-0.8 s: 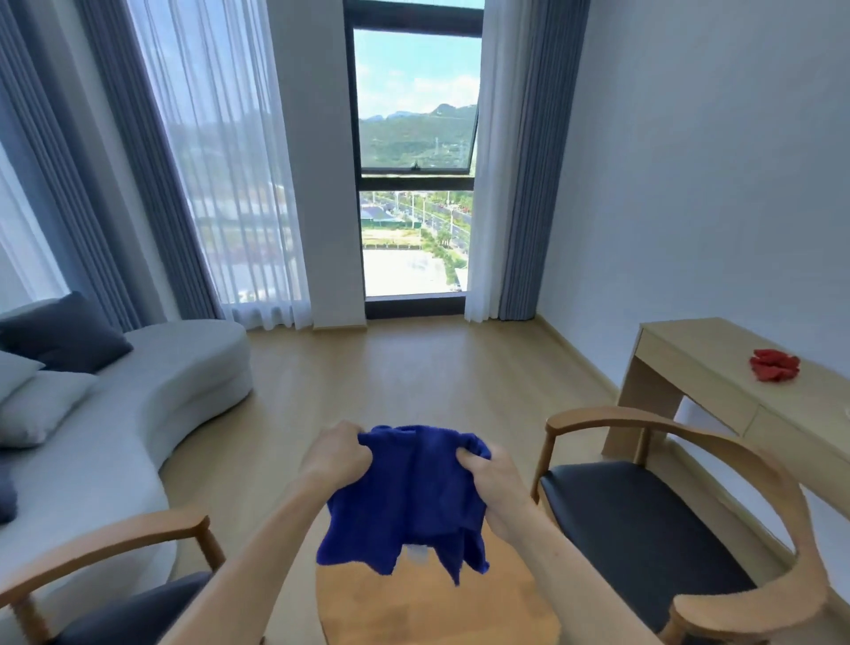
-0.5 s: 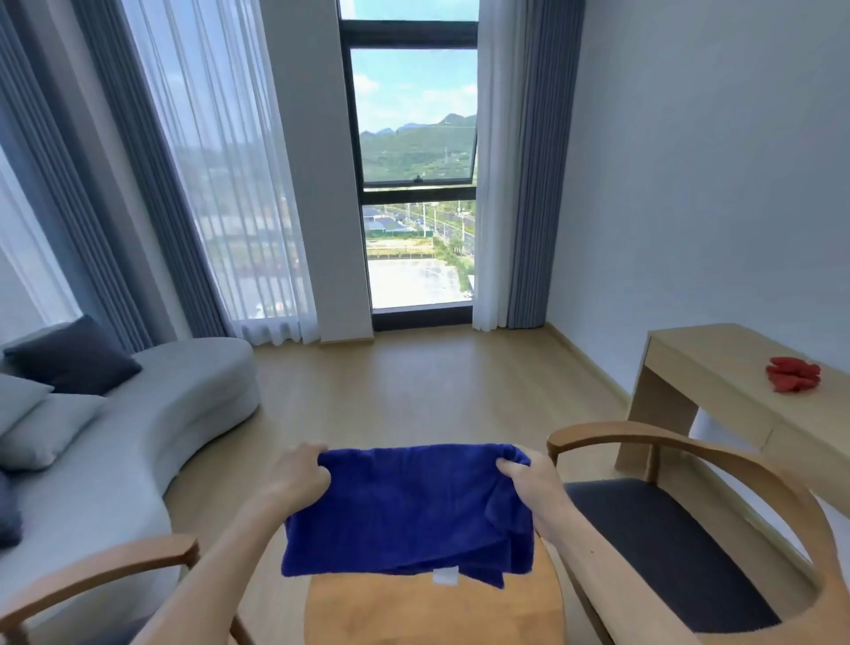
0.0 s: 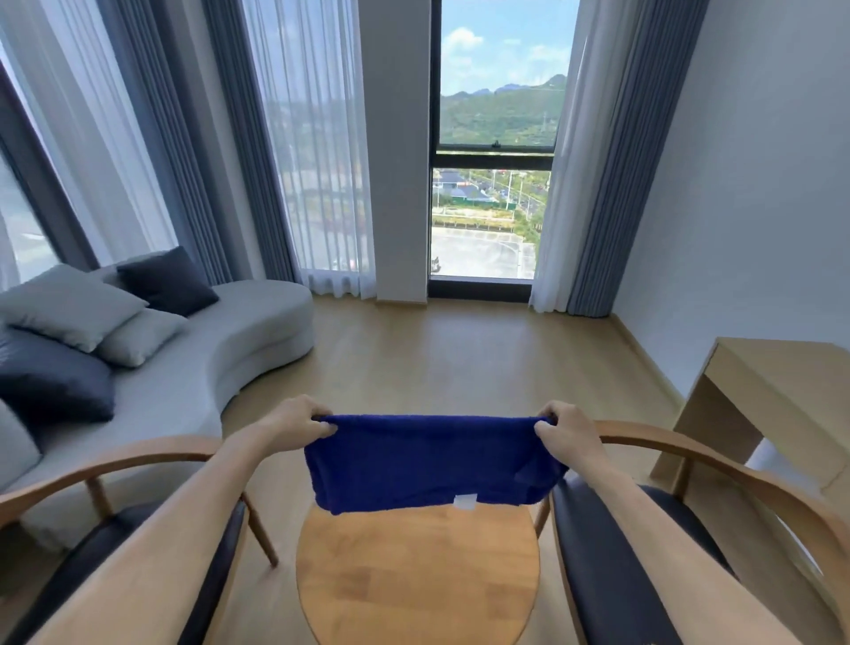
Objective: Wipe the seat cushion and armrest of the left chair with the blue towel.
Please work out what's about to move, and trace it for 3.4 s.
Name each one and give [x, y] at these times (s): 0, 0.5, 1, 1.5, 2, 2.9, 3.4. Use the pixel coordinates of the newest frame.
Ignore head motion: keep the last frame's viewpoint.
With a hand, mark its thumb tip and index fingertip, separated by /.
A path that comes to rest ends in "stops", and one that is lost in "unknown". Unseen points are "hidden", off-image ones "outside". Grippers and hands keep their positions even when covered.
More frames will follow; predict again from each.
blue towel: [432, 461] [417, 470] [412, 478] [412, 446] [416, 432] [422, 574] [408, 555]
left hand: [331, 424]/[336, 436] [313, 429]/[323, 438] [380, 439]/[388, 442] [369, 426]/[393, 429] [393, 413]/[387, 403] [387, 558]/[387, 552] [382, 539]/[384, 536]
right hand: [543, 425]/[533, 429] [507, 432]/[507, 430] [434, 426]/[445, 429] [423, 418]/[414, 415] [465, 397]/[448, 393] [467, 537]/[445, 543] [450, 522]/[429, 529]

